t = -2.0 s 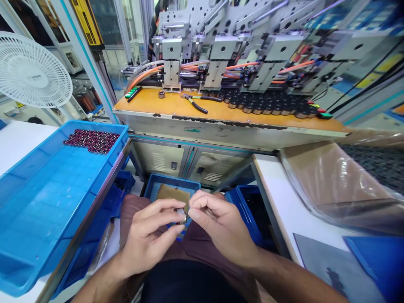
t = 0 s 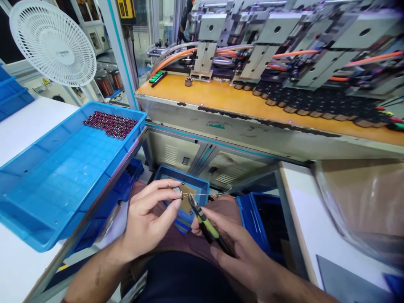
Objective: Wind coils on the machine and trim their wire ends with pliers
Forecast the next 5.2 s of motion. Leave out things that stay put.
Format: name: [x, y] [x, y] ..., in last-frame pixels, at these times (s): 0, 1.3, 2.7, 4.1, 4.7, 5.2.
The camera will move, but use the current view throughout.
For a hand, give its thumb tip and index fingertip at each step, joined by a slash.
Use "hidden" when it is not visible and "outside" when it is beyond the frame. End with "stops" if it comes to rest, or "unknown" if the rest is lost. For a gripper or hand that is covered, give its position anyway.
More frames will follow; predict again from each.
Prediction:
pliers with black and green handles: [208, 226] [217, 233] [211, 230] [218, 92] [221, 86] [226, 76]
small metal stator with copper coils: [177, 194] [183, 199] [179, 200] [87, 135] [98, 126] [90, 101]
left hand: [178, 203]/[185, 198] [177, 212]/[168, 201] [174, 212]/[169, 201] [96, 136]/[94, 136] [103, 130]/[98, 129] unknown
right hand: [211, 246]/[198, 209] [223, 262]/[205, 216] [212, 254]/[195, 225] [214, 97]/[218, 98] [216, 91]/[219, 95] [217, 79]/[224, 83]

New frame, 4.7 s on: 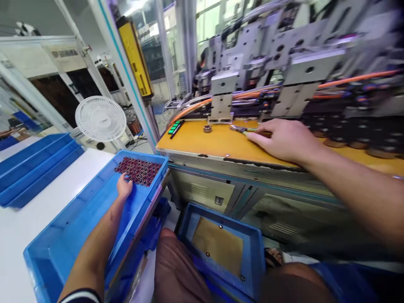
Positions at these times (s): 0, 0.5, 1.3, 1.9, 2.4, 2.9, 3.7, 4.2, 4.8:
pliers with black and green handles: [250, 131] [255, 122] [260, 138] stops
small metal stator with copper coils: [127, 178] [119, 169] hidden hidden hidden hidden hidden hidden hidden
small metal stator with copper coils: [207, 129] [207, 129] [202, 135] outside outside outside outside outside outside
right hand: [245, 135]/[250, 137] [243, 125]/[253, 127] [276, 106]/[271, 110] outside unknown

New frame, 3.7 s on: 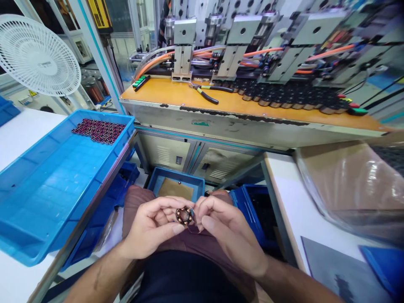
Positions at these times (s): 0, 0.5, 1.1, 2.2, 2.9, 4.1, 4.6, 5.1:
small metal stator with copper coils: [185, 216] [188, 222] [193, 230] [189, 225] [185, 222] [187, 226] [193, 220] [193, 213]
left hand: [185, 231]/[186, 209] [189, 236]/[188, 212] [191, 243]/[195, 222] [189, 240]/[192, 219] [188, 242]/[189, 210] [187, 244]/[194, 220] [195, 244]/[194, 207] [189, 224]/[189, 213]
right hand: [199, 216]/[202, 225] [199, 213]/[206, 227] [198, 222]/[197, 216] [196, 215]/[201, 228] [195, 216]/[201, 229] [206, 229]/[200, 231] [209, 218]/[203, 223] [210, 214]/[204, 221]

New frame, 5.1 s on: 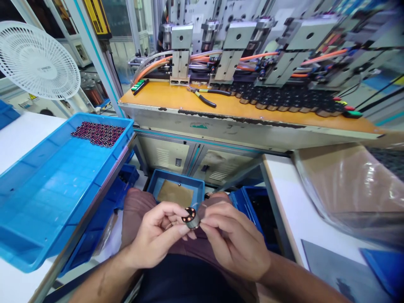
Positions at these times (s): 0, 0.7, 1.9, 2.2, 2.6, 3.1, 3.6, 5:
small metal stator with copper coils: [191, 218] [190, 227] [184, 218] [192, 230] [191, 219] [194, 225] [189, 215] [196, 201]
left hand: [187, 229]/[187, 218] [190, 231]/[195, 227] [183, 245]/[175, 225] [174, 219]/[194, 224] [191, 230]/[184, 215] [180, 214]/[196, 220] [192, 228]/[176, 218] [191, 218]/[188, 196]
right hand: [208, 219]/[202, 227] [204, 233]/[199, 236] [203, 214]/[197, 218] [207, 227]/[201, 231] [209, 222]/[204, 226] [209, 219]/[205, 225] [208, 210]/[204, 216] [203, 203]/[200, 200]

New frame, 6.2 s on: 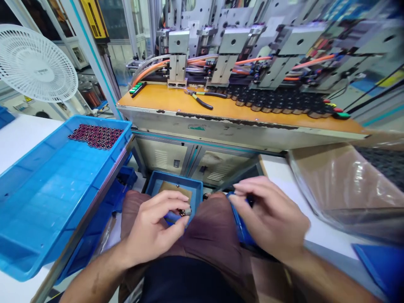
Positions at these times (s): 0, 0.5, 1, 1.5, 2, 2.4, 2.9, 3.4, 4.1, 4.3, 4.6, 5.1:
pliers with black and green handles: [199, 97] [199, 97] [192, 93] [196, 107] [194, 215] [192, 227] [191, 226] [194, 218] [196, 227] [193, 227] [191, 226] [192, 222]
small metal stator with copper coils: [184, 210] [184, 215] [160, 199] [148, 195] [162, 195] [169, 198] [169, 200] [170, 200] [172, 205] [171, 206] stops
left hand: [186, 219]/[192, 210] [182, 226]/[191, 219] [159, 208]/[163, 203] [149, 204]/[150, 199] [161, 204]/[164, 197] [168, 209]/[172, 201] [168, 210]/[172, 202] [168, 211]/[172, 205] [167, 216]/[155, 212] [166, 217]/[156, 213] [165, 217]/[155, 213] [165, 215]/[157, 208]
right hand: [228, 199]/[224, 199] [195, 218]/[201, 232] [193, 101]/[198, 92] [195, 116]/[202, 110] [199, 231]/[190, 203] [206, 247]/[189, 212] [199, 247]/[185, 214] [199, 241]/[189, 210] [214, 264]/[200, 217] [210, 264]/[196, 217] [207, 260]/[192, 216] [201, 247]/[185, 214]

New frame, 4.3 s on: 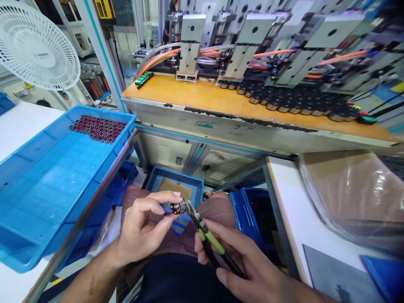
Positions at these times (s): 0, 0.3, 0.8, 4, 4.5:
pliers with black and green handles: [208, 236] [205, 234] [203, 228] [266, 35] [266, 35]
left hand: [171, 218]/[164, 215] [170, 218]/[162, 215] [171, 216]/[164, 209] outside outside/[402, 143]
right hand: [218, 272]/[206, 222] [215, 268]/[201, 220] [208, 252]/[192, 215] unknown

